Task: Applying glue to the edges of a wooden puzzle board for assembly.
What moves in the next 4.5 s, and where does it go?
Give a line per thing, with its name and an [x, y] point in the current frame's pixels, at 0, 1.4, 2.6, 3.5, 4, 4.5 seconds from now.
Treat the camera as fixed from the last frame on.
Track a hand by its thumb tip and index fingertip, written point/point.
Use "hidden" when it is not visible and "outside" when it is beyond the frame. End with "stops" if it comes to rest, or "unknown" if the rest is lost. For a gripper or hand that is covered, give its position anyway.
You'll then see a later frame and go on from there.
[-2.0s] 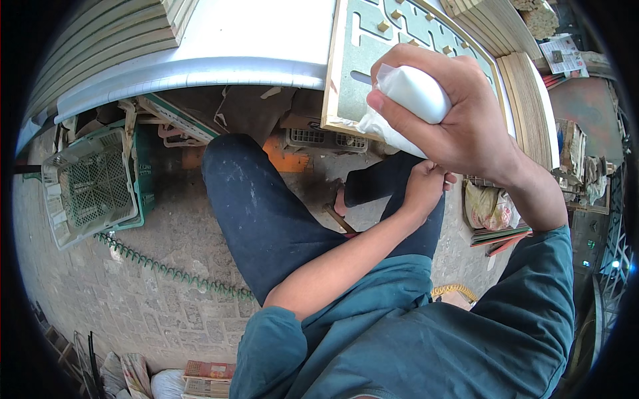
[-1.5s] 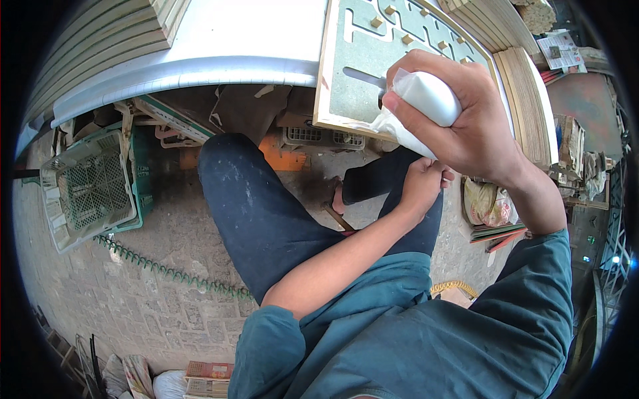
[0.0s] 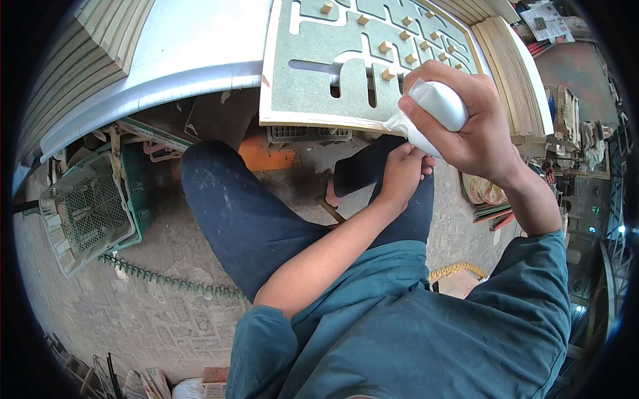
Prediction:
plastic bag of white glue: [430, 112] [423, 110] [464, 129] [457, 128] [551, 108] [332, 37]
right hand: [410, 108]/[412, 100] [402, 110]/[402, 91] [447, 121]/[449, 117] [441, 124]/[443, 116] [543, 84]/[532, 73] [281, 63]/[296, 49]

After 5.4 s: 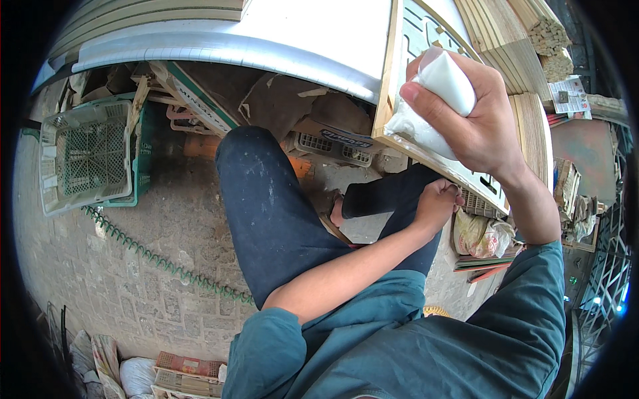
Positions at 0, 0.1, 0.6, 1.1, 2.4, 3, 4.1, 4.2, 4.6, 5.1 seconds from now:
plastic bag of white glue: [439, 96] [439, 95] [439, 90] [438, 82] [435, 58] [434, 44] [427, 27] [427, 26] [426, 20] [427, 10]
right hand: [411, 95]/[407, 88] [410, 95]/[406, 88] [408, 92]/[411, 85] [411, 82]/[407, 74] [415, 57]/[410, 50] [411, 46]/[410, 39] [410, 28]/[409, 18] [409, 27]/[409, 18] [409, 22]/[411, 11] [408, 16]/[410, 5]

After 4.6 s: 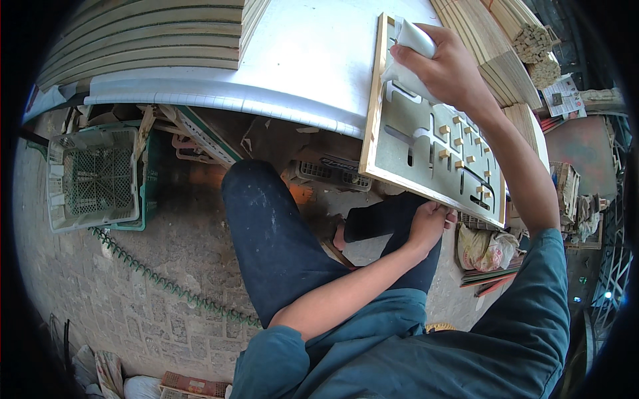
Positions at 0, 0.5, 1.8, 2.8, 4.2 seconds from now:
plastic bag of white glue: [409, 50] [410, 39] [407, 23] [408, 13] [405, 3]
right hand: [392, 54]/[395, 42] [391, 48]/[394, 35] [388, 31]/[397, 23] [397, 22]/[402, 18] [396, 11]/[402, 6]

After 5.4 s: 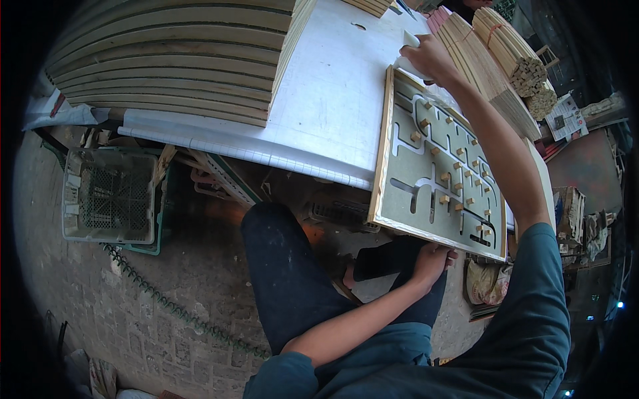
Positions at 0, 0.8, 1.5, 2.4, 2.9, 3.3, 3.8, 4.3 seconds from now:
plastic bag of white glue: [409, 46] [407, 44] [401, 43] [405, 45] [407, 53] [403, 60] stops
right hand: [404, 50]/[410, 47] [400, 46]/[410, 43] [396, 47]/[404, 40] [395, 55]/[403, 45] [395, 62]/[401, 54] [391, 71]/[395, 59] stops

